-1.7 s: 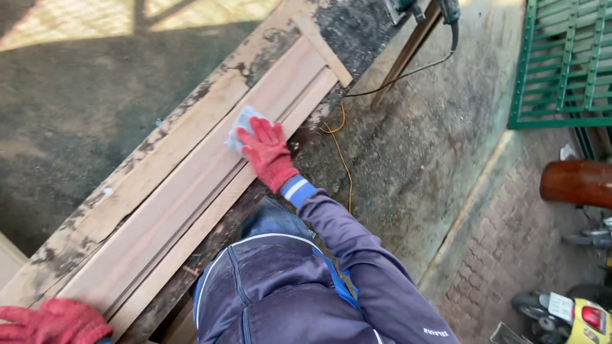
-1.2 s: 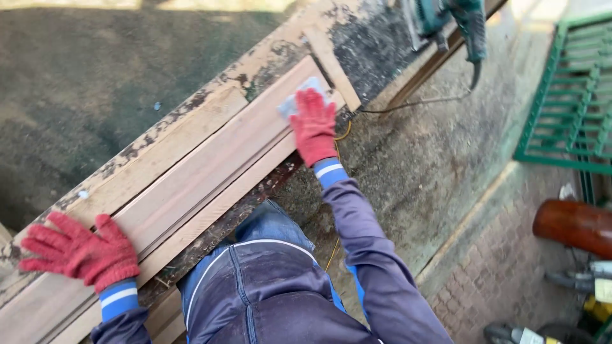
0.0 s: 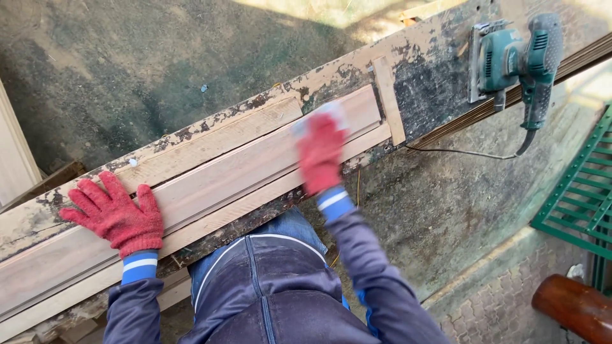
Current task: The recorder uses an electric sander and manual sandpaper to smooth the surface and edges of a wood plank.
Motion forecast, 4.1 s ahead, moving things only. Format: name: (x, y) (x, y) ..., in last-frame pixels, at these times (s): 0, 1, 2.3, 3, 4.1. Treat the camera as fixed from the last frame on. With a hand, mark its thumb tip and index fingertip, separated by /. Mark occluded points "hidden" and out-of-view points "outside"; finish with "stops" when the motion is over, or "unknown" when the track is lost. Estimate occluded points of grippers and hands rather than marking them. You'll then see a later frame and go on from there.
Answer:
long pale grooved wood plank: (177, 199) (177, 199) (177, 199) (137, 208) (173, 270)
light blue sandpaper: (320, 118) (346, 101) (415, 84) stops
left hand: (145, 186)/(103, 169) (149, 178)/(107, 160) (184, 205)/(147, 171) (186, 191)/(174, 178) (165, 267)/(171, 266)
right hand: (304, 141)/(315, 115) (330, 118)/(347, 95) (396, 95)/(413, 77) (355, 120)/(371, 68) (266, 142)/(256, 123)

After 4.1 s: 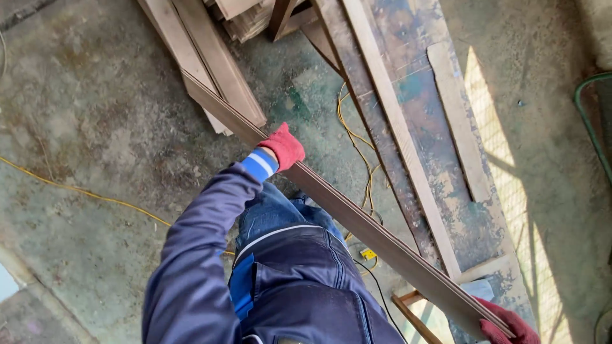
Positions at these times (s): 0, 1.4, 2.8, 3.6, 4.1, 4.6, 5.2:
long pale grooved wood plank: (330, 201) (193, 32) outside outside hidden hidden hidden
single brown wood plank: hidden hidden hidden hidden hidden (337, 197) (312, 169)
left hand: (290, 156)/(289, 160) (232, 88)/(223, 97) (137, 91)/(138, 90) (229, 108)/(234, 97) (277, 197)/(294, 197) (369, 176)/(394, 178) (369, 159)/(372, 145)
right hand: (482, 327)/(479, 308) (249, 103)/(250, 108) (229, 156)/(236, 159) (211, 236)/(212, 239) (127, 165)/(126, 165) (153, 185)/(149, 182) (226, 259)/(228, 255)

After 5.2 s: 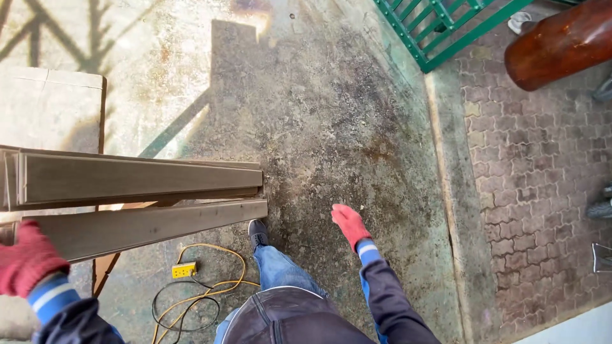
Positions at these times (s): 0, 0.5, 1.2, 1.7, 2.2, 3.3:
single brown wood plank: (148, 229) (159, 210) (203, 199) (175, 206) (261, 165) (331, 154)
small bunch of brown wood planks: hidden hidden hidden (155, 228) (170, 167) (167, 128)
left hand: (21, 222)/outside (50, 189)/(39, 212) (191, 195)/(187, 180) (134, 229)/(116, 211) (120, 149)/(107, 140) (85, 67)/(39, 35)
right hand: (334, 214)/(334, 206) (341, 233)/(342, 235) (181, 199)/(174, 159) (177, 196)/(179, 185) (268, 160)/(268, 148) (352, 160)/(362, 145)

